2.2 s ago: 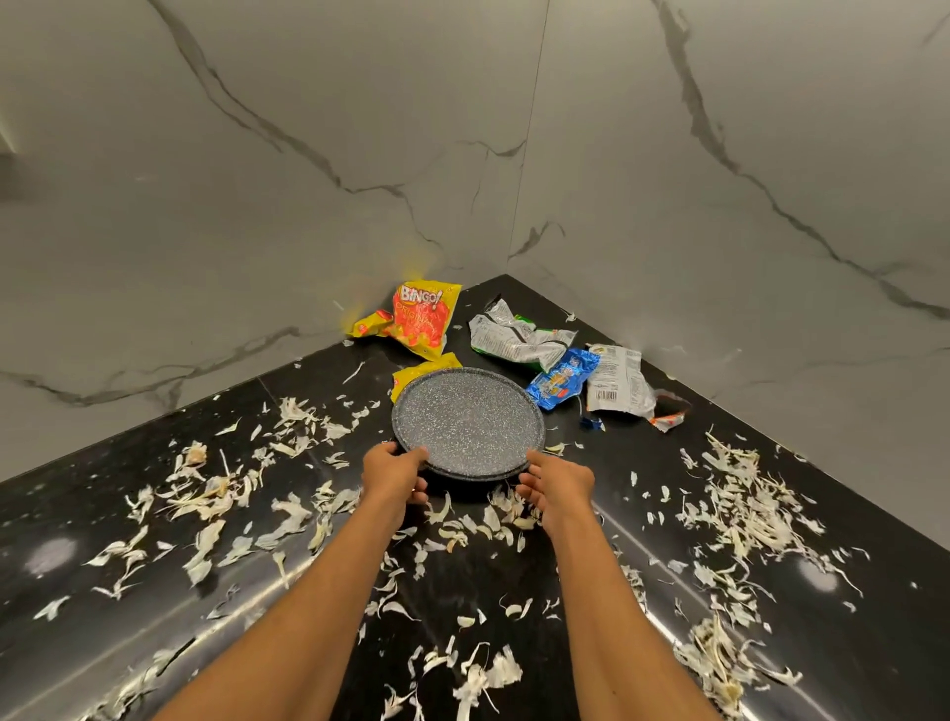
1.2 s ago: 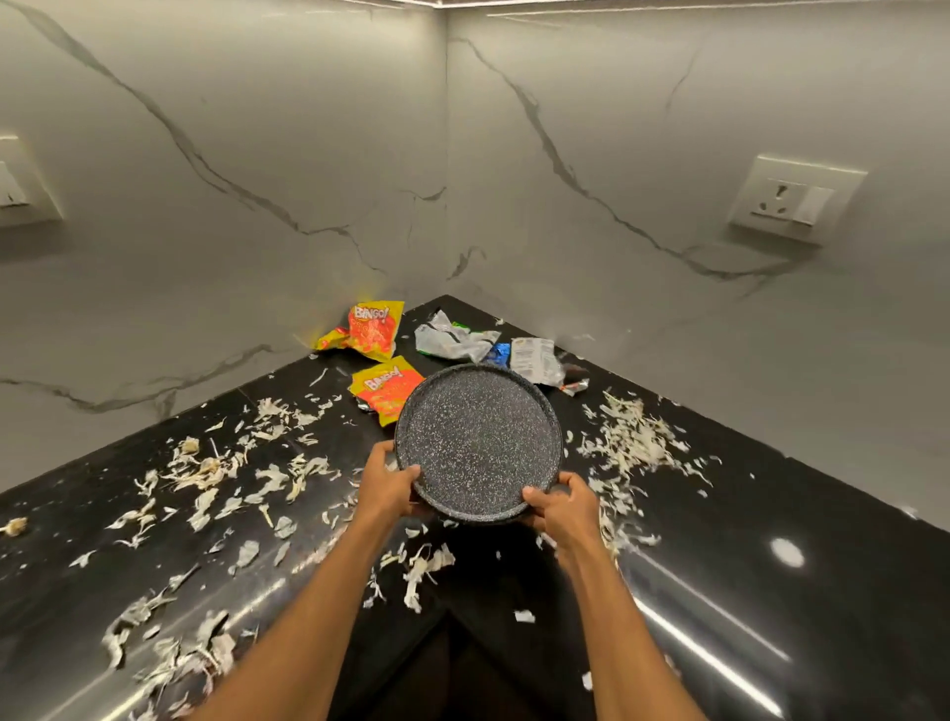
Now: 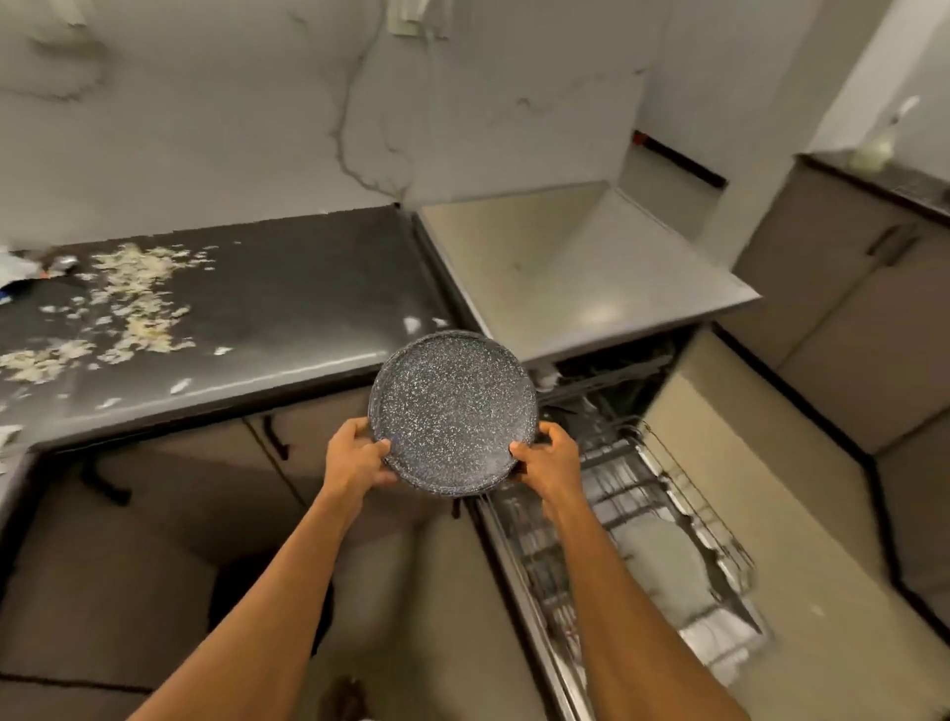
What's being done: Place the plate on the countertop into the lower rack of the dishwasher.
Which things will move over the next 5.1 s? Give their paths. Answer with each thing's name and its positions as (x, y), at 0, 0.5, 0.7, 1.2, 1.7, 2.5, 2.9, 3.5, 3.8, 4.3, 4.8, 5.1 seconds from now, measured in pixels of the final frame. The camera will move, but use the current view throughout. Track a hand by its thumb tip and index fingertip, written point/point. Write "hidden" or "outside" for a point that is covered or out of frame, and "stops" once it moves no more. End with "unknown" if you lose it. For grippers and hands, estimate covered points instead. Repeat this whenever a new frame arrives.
dark grey speckled plate: (453, 413) (636, 450) (668, 449) (699, 463) (676, 476) (647, 480) (653, 473) (653, 467) (644, 477) (639, 481) stops
left hand: (385, 448)/(380, 431) (574, 432)/(574, 421) (616, 419)/(615, 411) (671, 416)/(669, 416) (661, 430)/(660, 435) (647, 441)/(641, 447) (655, 435)/(648, 440) (653, 430)/(647, 436) (646, 442)/(639, 447) (640, 452)/(634, 442) (640, 477)/(636, 475) (631, 536)/(631, 538)
right hand: (506, 449)/(524, 429) (683, 510)/(699, 502) (711, 507)/(732, 507) (748, 514)/(737, 508) (700, 512)/(697, 509) (665, 514)/(663, 513) (673, 506)/(669, 505) (673, 498)/(667, 498) (664, 509)/(658, 510) (660, 511)/(654, 511) (655, 515)/(653, 521) (650, 561)/(645, 564)

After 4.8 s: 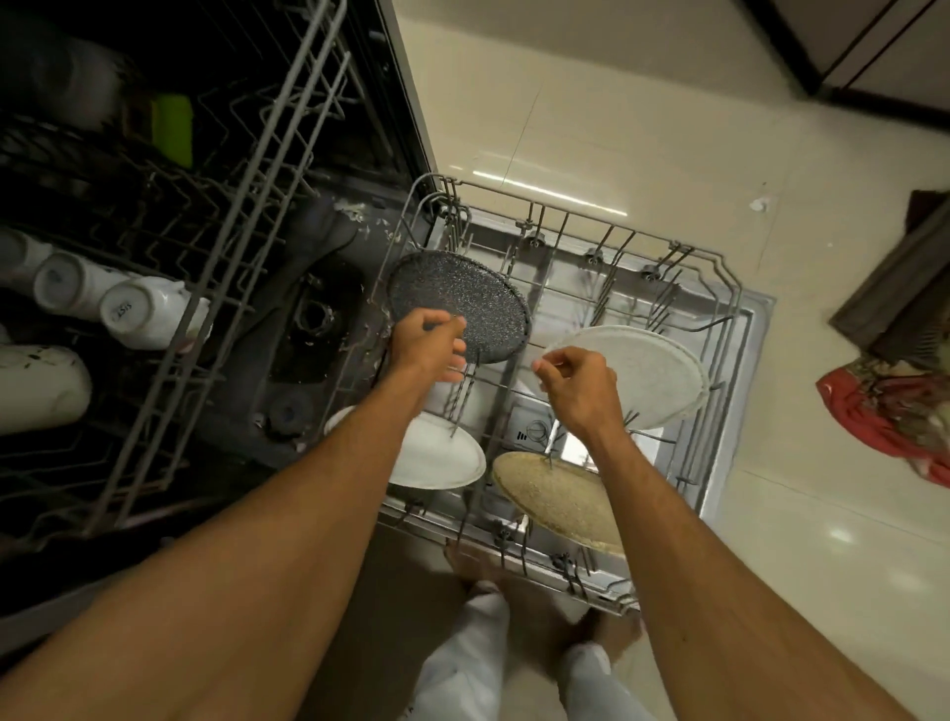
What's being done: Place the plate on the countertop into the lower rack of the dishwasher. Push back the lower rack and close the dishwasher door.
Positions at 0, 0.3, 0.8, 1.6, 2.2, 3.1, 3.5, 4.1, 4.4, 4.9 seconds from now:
lower dishwasher wire rack: (527, 379) (527, 379) (527, 379) (507, 374) (387, 343) (314, 310) (299, 309) (322, 313) stops
left hand: (462, 321)/(454, 318) (533, 440)/(536, 447) (662, 566)/(679, 579) (612, 582)/(594, 570) (452, 537)/(441, 514) (337, 479)/(338, 454) (326, 477)/(325, 449) (433, 457)/(435, 461) (610, 513)/(607, 517) (715, 555)/(735, 572)
right hand: (535, 359)/(539, 362) (588, 447)/(585, 456) (737, 473)/(745, 459) (656, 458)/(651, 442) (478, 403)/(489, 385) (354, 382)/(345, 380) (335, 382)/(327, 383) (456, 419)/(465, 419) (648, 471)/(651, 476) (754, 471)/(762, 481)

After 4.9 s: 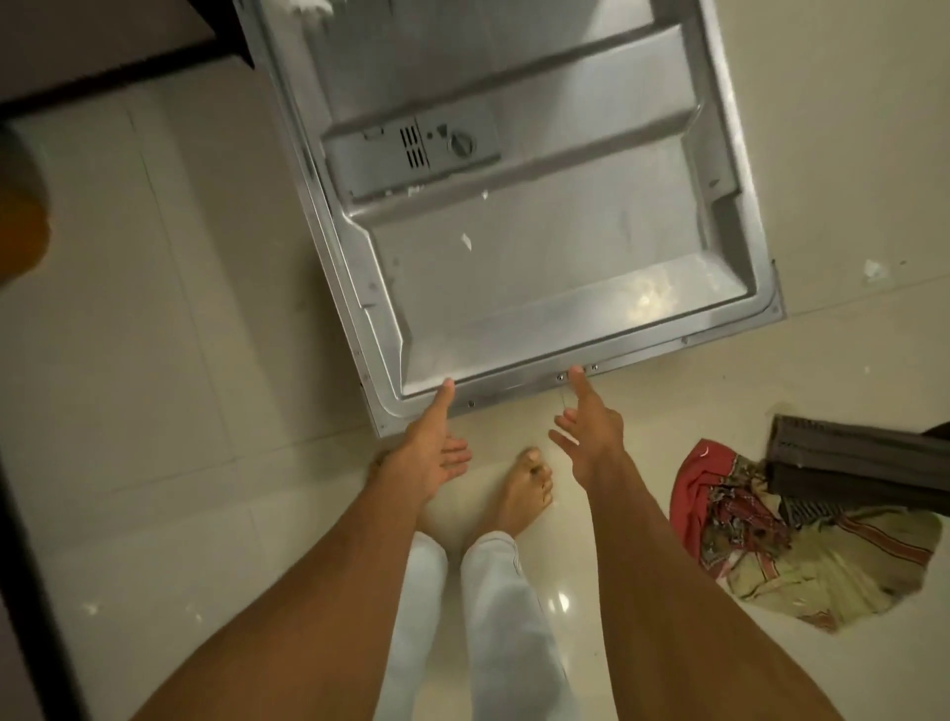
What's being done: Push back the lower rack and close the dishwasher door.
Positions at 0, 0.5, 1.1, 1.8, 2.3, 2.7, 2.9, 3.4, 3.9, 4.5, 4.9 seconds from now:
silver dishwasher door: (520, 156) (532, 225) (538, 208) outside hidden hidden hidden hidden hidden outside outside
left hand: (456, 383)/(457, 430) (443, 381)/(448, 387) (464, 393)/(480, 411) unknown
right hand: (569, 370)/(563, 401) (601, 336)/(589, 337) (646, 349)/(615, 358) unknown

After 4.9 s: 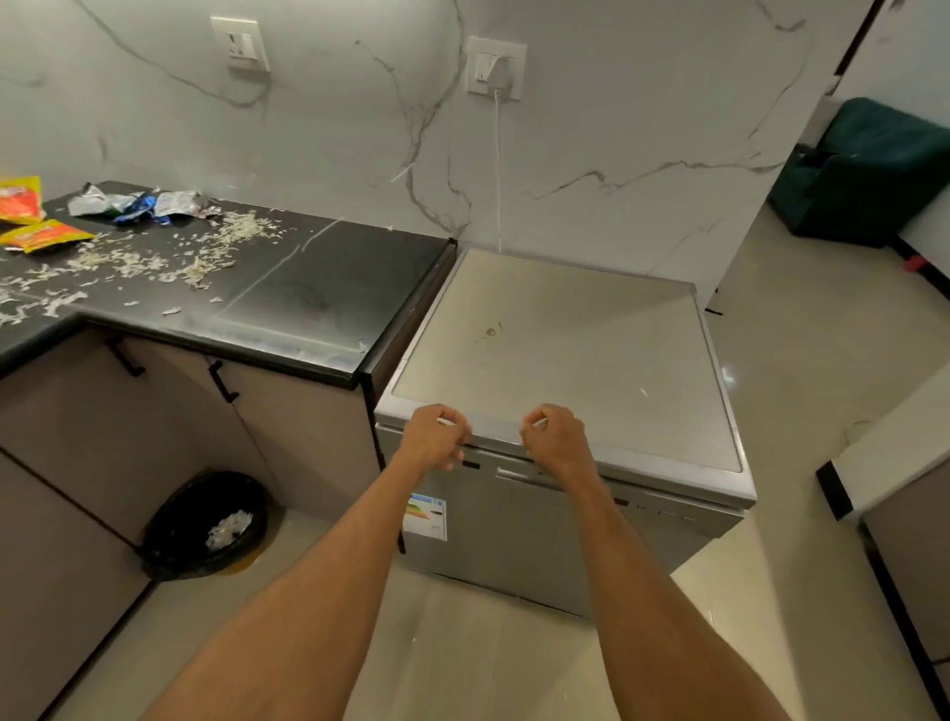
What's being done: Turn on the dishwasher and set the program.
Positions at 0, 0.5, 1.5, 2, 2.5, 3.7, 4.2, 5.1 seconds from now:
left hand: (462, 432)/(466, 429) (367, 435)/(365, 435) (314, 334)/(312, 336) (390, 211)/(394, 211) (444, 119)/(445, 102) (459, 118)/(468, 63) (442, 144)/(447, 93) (405, 284)/(398, 234)
right hand: (525, 427)/(523, 430) (412, 416)/(420, 420) (363, 314)/(370, 324) (437, 201)/(439, 212) (480, 115)/(488, 107) (499, 129)/(504, 116) (481, 135)/(486, 119) (445, 277)/(456, 258)

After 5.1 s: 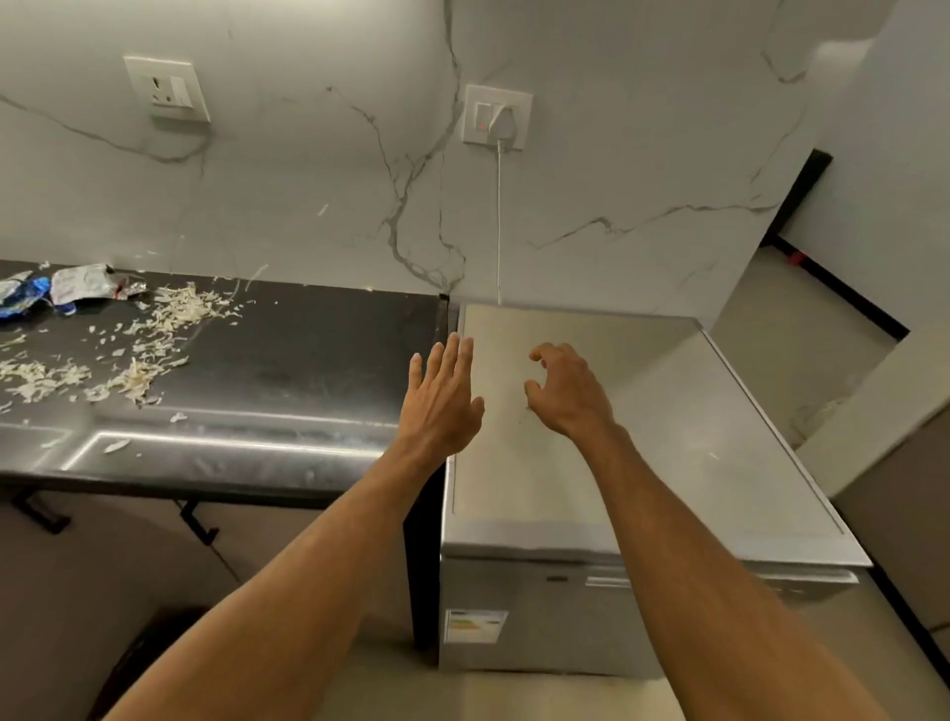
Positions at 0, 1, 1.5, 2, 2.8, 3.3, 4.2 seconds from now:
left hand: (480, 392)/(463, 332) (496, 613)/(493, 531) (496, 589)/(488, 525) (489, 581)/(489, 528) (499, 588)/(488, 527) (520, 591)/(494, 534) (520, 587)/(499, 533)
right hand: (530, 380)/(534, 352) (557, 607)/(568, 548) (522, 601)/(561, 536) (524, 599)/(560, 535) (530, 600)/(560, 538) (575, 601)/(577, 539) (588, 604)/(611, 543)

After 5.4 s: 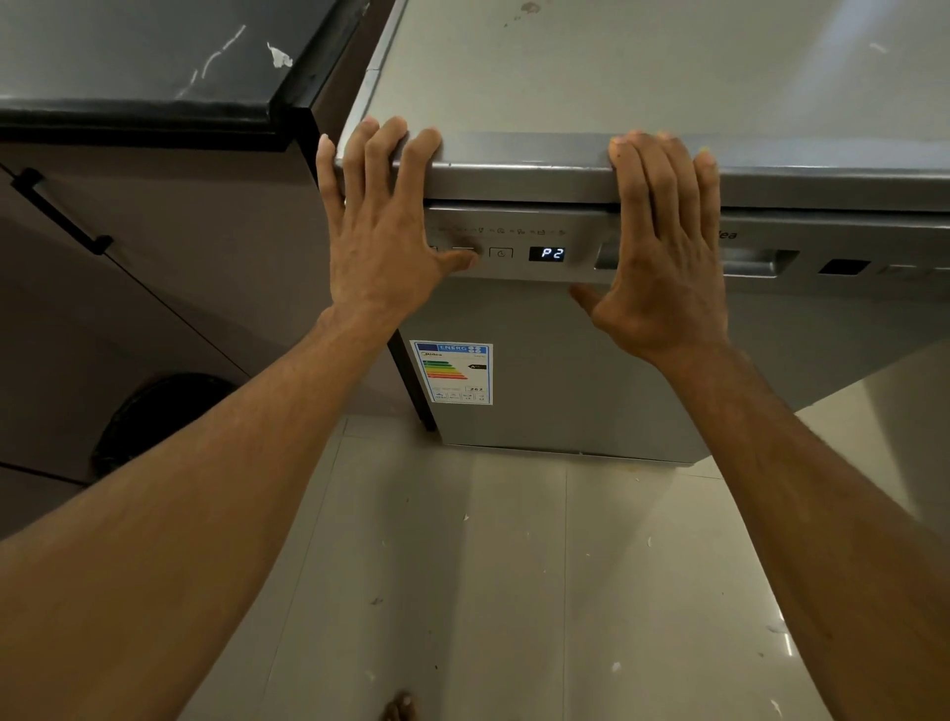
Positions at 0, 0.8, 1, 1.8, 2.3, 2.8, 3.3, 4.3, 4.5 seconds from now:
left hand: (485, 248)/(431, 134) (517, 241)/(427, 137) (514, 247)/(424, 142) (461, 262)/(425, 134) (685, 271)/(681, 214) (791, 279)/(817, 135) (816, 264)/(829, 131) (805, 276)/(819, 144) (793, 282)/(824, 147)
right hand: (589, 267)/(634, 135) (579, 279)/(635, 136) (579, 286)/(628, 146) (608, 280)/(618, 152) (820, 259)/(809, 228) outside outside outside outside

